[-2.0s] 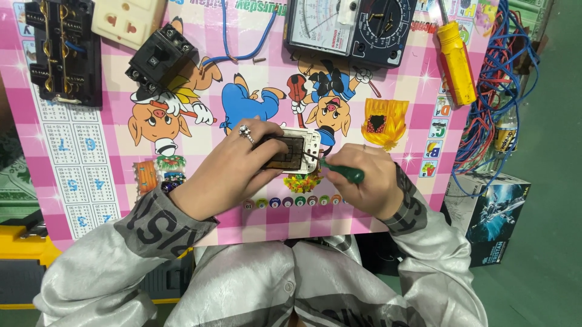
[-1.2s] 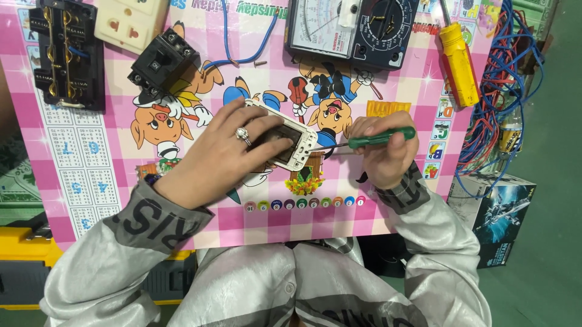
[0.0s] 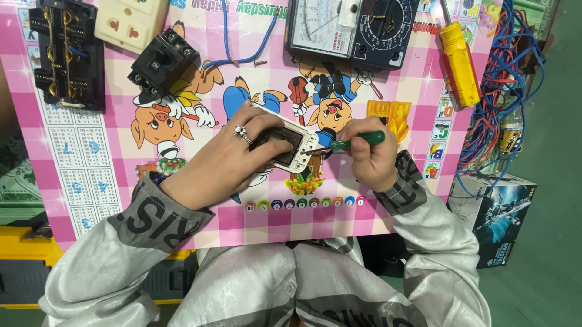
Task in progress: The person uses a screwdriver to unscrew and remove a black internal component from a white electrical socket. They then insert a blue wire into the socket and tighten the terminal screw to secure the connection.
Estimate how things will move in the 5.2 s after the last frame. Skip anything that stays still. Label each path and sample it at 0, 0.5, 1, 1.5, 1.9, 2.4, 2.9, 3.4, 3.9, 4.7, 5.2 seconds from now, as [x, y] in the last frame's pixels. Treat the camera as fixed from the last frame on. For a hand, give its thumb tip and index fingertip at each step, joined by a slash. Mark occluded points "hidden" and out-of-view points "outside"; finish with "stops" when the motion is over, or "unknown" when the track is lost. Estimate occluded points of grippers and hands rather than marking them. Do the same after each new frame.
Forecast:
white electrical socket: [281, 140] [281, 140] [281, 141] [279, 142] [281, 140] [286, 146] [285, 147] [285, 147] [287, 149] [288, 161] [287, 160]
green-handled screwdriver: [346, 144] [346, 145] [346, 144] [359, 143] [336, 170] [364, 171] [313, 114] stops
left hand: [274, 150]/[286, 143] [273, 151]/[287, 146] [277, 152]/[284, 135] [285, 164]/[275, 113] [277, 160]/[264, 102] [284, 161]/[282, 128] [284, 161]/[277, 131] [286, 162]/[279, 133] [287, 164]/[278, 135] [288, 185]/[276, 145] [288, 185]/[274, 145]
right hand: [358, 141]/[346, 136] [357, 141]/[345, 135] [357, 139]/[345, 136] [388, 150]/[369, 136] [348, 190]/[337, 172] [381, 184]/[360, 173] [352, 103]/[352, 100] [393, 26]/[397, 22] [401, 27]/[397, 25] [396, 29]/[397, 20] [398, 29]/[398, 28]

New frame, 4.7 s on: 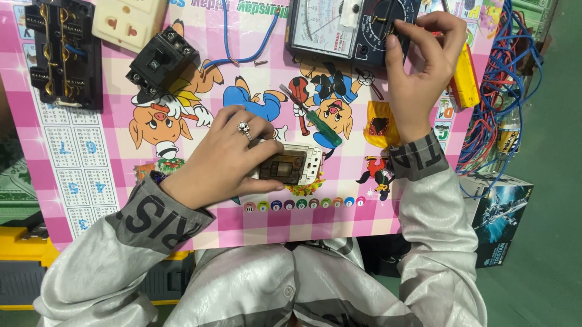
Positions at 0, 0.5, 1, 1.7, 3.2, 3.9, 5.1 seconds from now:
white electrical socket: [286, 163] [285, 162] [284, 161] [283, 161] [284, 161] [287, 163] [290, 187]
small brass terminal screw: hidden hidden hidden [389, 34] [379, 17] hidden [345, 137]
left hand: [285, 187]/[273, 147] [286, 187]/[272, 147] [284, 183]/[272, 144] [285, 183]/[270, 145] [285, 182]/[270, 144] [279, 192]/[293, 149] [285, 189]/[277, 174]
right hand: [394, 32]/[395, 23] [396, 33]/[396, 32] [404, 37]/[397, 21] [400, 34]/[394, 31] [383, 19]/[389, 7] [379, 99]/[388, 99] [351, 135]/[348, 131]

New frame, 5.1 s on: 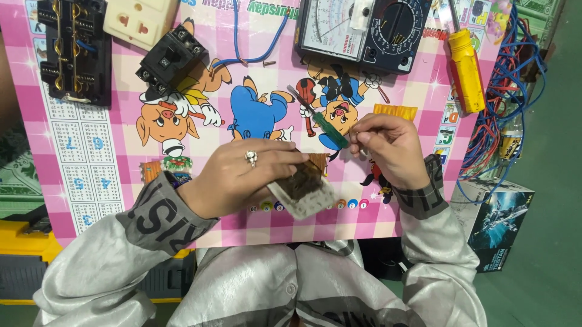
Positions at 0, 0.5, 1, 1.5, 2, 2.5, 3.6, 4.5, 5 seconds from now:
white electrical socket: [297, 184] [297, 194] [296, 192] [295, 195] [272, 144] [266, 147] stops
left hand: [292, 187]/[285, 171] [296, 193]/[289, 186] [296, 185]/[295, 184] [292, 190]/[290, 186] [283, 147]/[275, 157] [251, 136]/[243, 128] [238, 32]/[244, 38] [184, 77]/[178, 65] [271, 136]/[276, 139]

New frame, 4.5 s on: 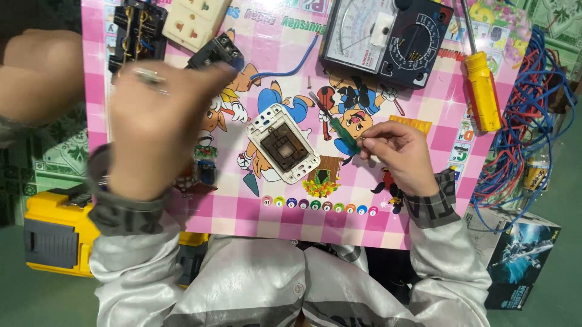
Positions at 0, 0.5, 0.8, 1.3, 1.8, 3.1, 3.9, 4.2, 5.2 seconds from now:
short blue wire: hidden hidden hidden [313, 139] hidden [286, 115] [291, 121] [292, 122] [294, 129]
left hand: [221, 72]/[219, 60] [288, 130]/[292, 133] [298, 137]/[296, 136] [280, 121]/[295, 130] [286, 123]/[275, 133] [288, 125]/[282, 93] [295, 138]/[291, 108] [297, 141]/[295, 104] [310, 194]/[326, 141]

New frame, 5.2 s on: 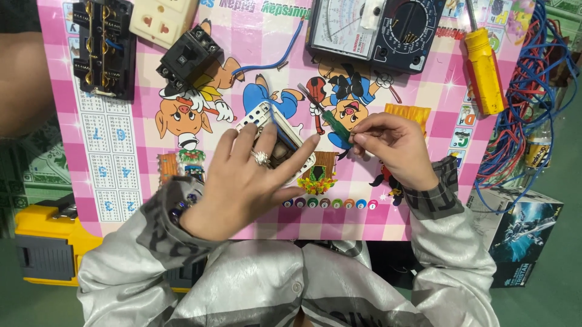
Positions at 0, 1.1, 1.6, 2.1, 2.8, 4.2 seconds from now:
white electrical socket: [276, 141] [305, 172] [310, 189] [309, 186] stops
short blue wire: [281, 125] [300, 134] [300, 136] [299, 140] [291, 132] [300, 140]
small brass terminal screw: [351, 134] [336, 175] [335, 184] [335, 185] hidden hidden
left hand: [304, 192]/[317, 136] [291, 209]/[329, 143] [310, 183]/[331, 161] [308, 185]/[330, 162] [314, 190]/[329, 160] [316, 193]/[326, 164]
right hand: [356, 137]/[355, 133] [338, 176]/[338, 173] [337, 186]/[339, 184] [335, 188]/[338, 182] [323, 184]/[327, 178] [324, 177]/[330, 172]

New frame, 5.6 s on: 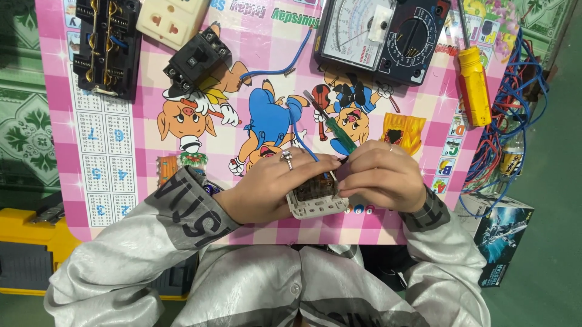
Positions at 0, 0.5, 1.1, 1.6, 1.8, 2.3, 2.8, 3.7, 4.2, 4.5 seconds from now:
white electrical socket: [315, 188] [318, 202] [317, 198] [319, 202] [322, 207] [321, 206] [319, 202] [321, 207] [318, 201] [318, 200]
short blue wire: [304, 146] [311, 160] [311, 156] [312, 158] [313, 159] [312, 159] [311, 158] [313, 159] [310, 155] [310, 155]
left hand: [320, 201]/[330, 167] [320, 218]/[333, 186] [323, 213]/[335, 181] [326, 214]/[339, 184] [328, 217]/[340, 190] [329, 219]/[341, 188] [328, 215]/[341, 183] [329, 217]/[340, 190] [328, 215]/[341, 182] [329, 213]/[342, 181]
right hand: [337, 189]/[338, 187] [333, 203]/[334, 202] [334, 199]/[330, 195] [338, 203]/[342, 200] [336, 211]/[339, 207] [334, 210]/[337, 207] [338, 203]/[337, 202] [339, 206]/[338, 207] [335, 202]/[333, 199] [340, 199]/[335, 196]

